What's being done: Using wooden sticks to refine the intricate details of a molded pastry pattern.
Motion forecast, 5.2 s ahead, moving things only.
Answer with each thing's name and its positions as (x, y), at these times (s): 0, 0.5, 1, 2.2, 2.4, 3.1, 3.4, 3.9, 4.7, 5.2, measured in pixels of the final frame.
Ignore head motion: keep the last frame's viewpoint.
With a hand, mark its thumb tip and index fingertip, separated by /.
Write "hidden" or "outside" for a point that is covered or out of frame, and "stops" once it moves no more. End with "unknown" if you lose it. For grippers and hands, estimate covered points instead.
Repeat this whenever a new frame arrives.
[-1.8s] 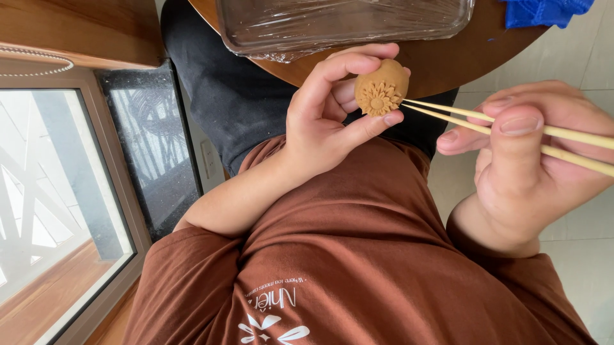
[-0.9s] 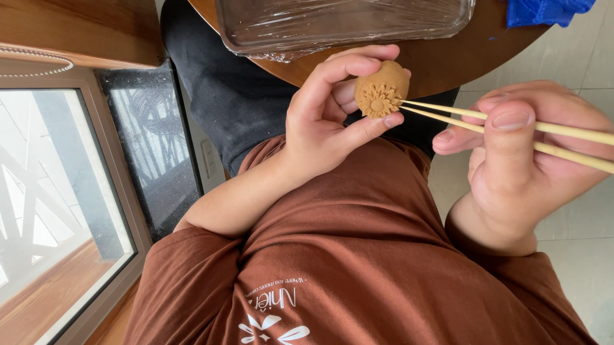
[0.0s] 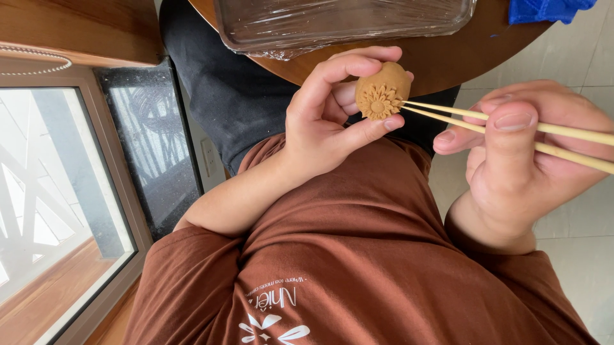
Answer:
brown flower-patterned pastry: (383, 91) (384, 96) (385, 98) (384, 103) (385, 104) (386, 103) (387, 102) (383, 96) (384, 91) (389, 75)
pair of wooden sticks: (513, 130) (513, 132) (513, 134) (512, 134) (512, 135) (515, 136) (516, 137) (520, 134) (613, 32) (599, 55)
left hand: (395, 129)/(376, 72) (396, 133)/(377, 76) (398, 136)/(378, 79) (399, 142)/(378, 84) (399, 144)/(378, 84) (400, 142)/(381, 84) (401, 139)/(381, 81) (398, 133)/(378, 77) (389, 122)/(383, 64) (382, 107)/(386, 34)
right hand: (513, 99)/(491, 106) (517, 105)/(492, 110) (523, 106)/(503, 114) (523, 110)/(493, 119) (522, 115)/(489, 123) (523, 114)/(491, 125) (527, 111)/(508, 119) (552, 117)/(527, 118) outside/(600, 5) (611, 90)/(610, 98)

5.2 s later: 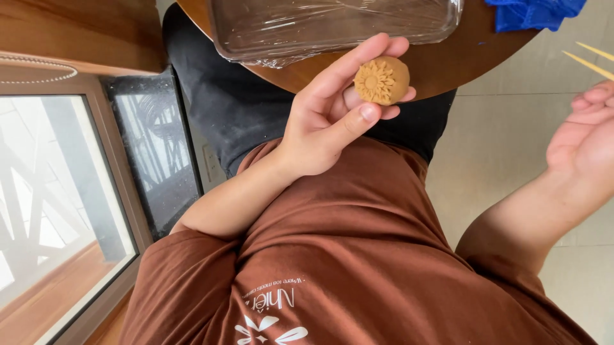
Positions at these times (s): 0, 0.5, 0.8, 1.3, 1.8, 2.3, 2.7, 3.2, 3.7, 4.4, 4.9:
brown flower-patterned pastry: (382, 80) (388, 88) (387, 98) (388, 102) (387, 104) (384, 103) (382, 109) (380, 110) (379, 111) (380, 112) (381, 116)
pair of wooden sticks: (595, 60) (507, 143) (505, 160) (503, 162) (501, 161) (511, 157) (518, 159) (505, 153) stops
left hand: (375, 111)/(378, 41) (389, 134)/(382, 47) (394, 134)/(390, 63) (394, 140)/(392, 73) (393, 141)/(391, 74) (389, 137)/(389, 76) (396, 141)/(378, 96) (397, 144)/(375, 100) (396, 145)/(372, 101) (396, 146)/(373, 102) (397, 152)/(375, 105)
right hand: (608, 94)/(607, 102) (534, 142)/(516, 127) (523, 158)/(511, 144) (516, 156)/(508, 142) (510, 154)/(498, 140) (542, 157)/(522, 143) (539, 142)/(510, 147) (519, 127)/(493, 134) (510, 128)/(487, 133) (504, 128)/(487, 135) (511, 132)/(488, 136)

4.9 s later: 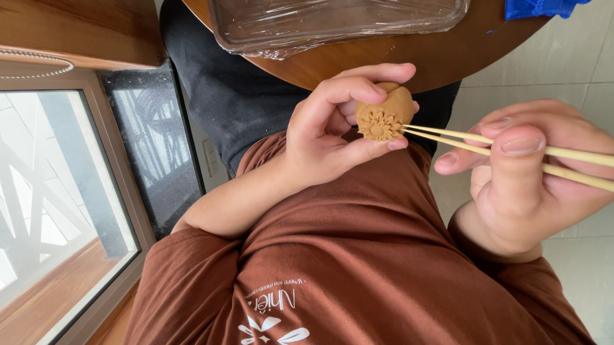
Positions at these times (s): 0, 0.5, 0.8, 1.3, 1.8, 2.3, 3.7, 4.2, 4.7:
brown flower-patterned pastry: (385, 112) (385, 114) (385, 116) (384, 118) (385, 118) (386, 116) (374, 89) (387, 97) (387, 85)
pair of wooden sticks: (512, 151) (513, 151) (513, 148) (513, 146) (513, 147) (515, 147) hidden hidden (587, 51)
left hand: (401, 149)/(378, 101) (400, 151)/(380, 103) (401, 152)/(380, 104) (400, 155)/(379, 107) (401, 154)/(380, 107) (402, 151)/(381, 104) (376, 118)/(366, 41) (381, 128)/(385, 55) (393, 123)/(381, 40)

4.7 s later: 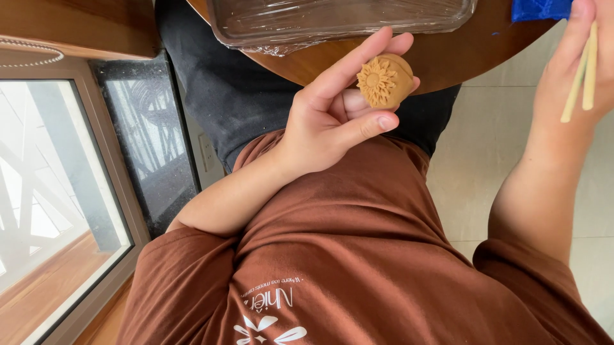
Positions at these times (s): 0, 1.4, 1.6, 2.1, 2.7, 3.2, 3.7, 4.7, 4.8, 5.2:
brown flower-patterned pastry: (385, 81) (389, 99) (389, 99) (388, 98) (370, 84) (372, 89) (373, 91) (375, 100) stops
pair of wooden sticks: (586, 53) (507, 157) (506, 157) (506, 155) (520, 149) (509, 144) (506, 141) stops
left hand: (390, 120)/(381, 35) (402, 142)/(396, 60) (402, 144)/(396, 61) (401, 143)/(394, 61) (394, 120)/(369, 63) (396, 122)/(372, 67) (397, 124)/(373, 70) (398, 137)/(376, 79) stops
right hand: (585, 9)/outside (514, 150)/(503, 136) (512, 150)/(502, 136) (509, 145)/(498, 132) (528, 134)/(499, 127) (499, 110)/(472, 118) (494, 109)/(470, 125) (496, 108)/(470, 120) (496, 107)/(471, 119) (495, 107)/(474, 117)

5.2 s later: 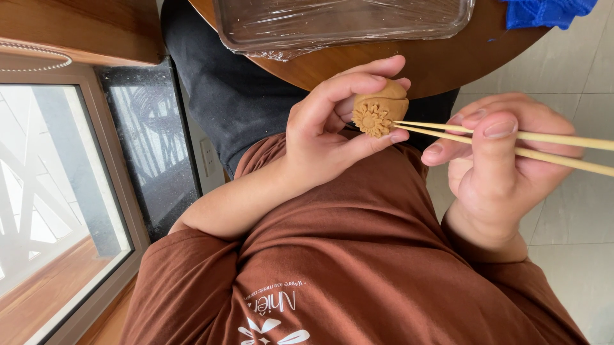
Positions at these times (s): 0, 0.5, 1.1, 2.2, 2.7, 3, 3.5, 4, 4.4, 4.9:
brown flower-patterned pastry: (380, 107) (383, 109) (383, 108) (387, 83) (391, 82) (391, 81) (385, 83) (396, 98) stops
pair of wooden sticks: (507, 141) (509, 142) (512, 144) outside outside (613, 48) (593, 50) (513, 162) (509, 161) (508, 163)
left hand: (403, 144)/(382, 87) (405, 145)/(386, 86) (406, 141)/(386, 86) (387, 119)/(378, 42) (389, 119)/(387, 42) (395, 118)/(392, 45) (396, 119)/(388, 52) (408, 141)/(398, 70) (408, 143)/(398, 73) (408, 145)/(398, 76)
right hand: (496, 112)/(476, 122) (496, 111)/(476, 128) (503, 112)/(479, 129) outside unknown

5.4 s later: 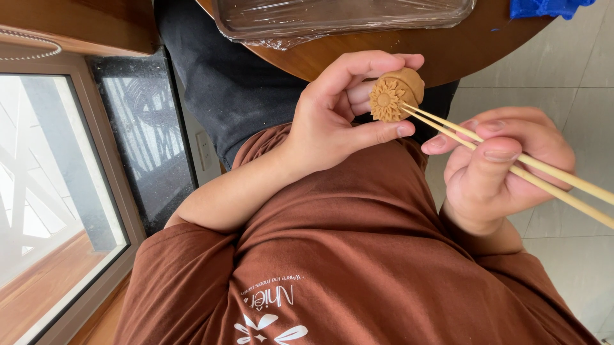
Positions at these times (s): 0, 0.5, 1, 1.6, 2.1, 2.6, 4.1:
pair of wooden sticks: (510, 157) (517, 158) (515, 143) (512, 140) (510, 138) (509, 136) (512, 146)
left hand: (406, 139)/(398, 68) (406, 137)/(391, 67) (409, 125)/(387, 70) (409, 126)/(387, 72) (409, 127)/(385, 70) (407, 131)/(384, 73) (412, 132)/(388, 79)
right hand: (505, 143)/(485, 128) (532, 151)/(517, 133) (520, 121)/(497, 121) (511, 112)/(483, 117) (509, 112)/(492, 111) (511, 111)/(492, 110) (517, 118)/(478, 133)

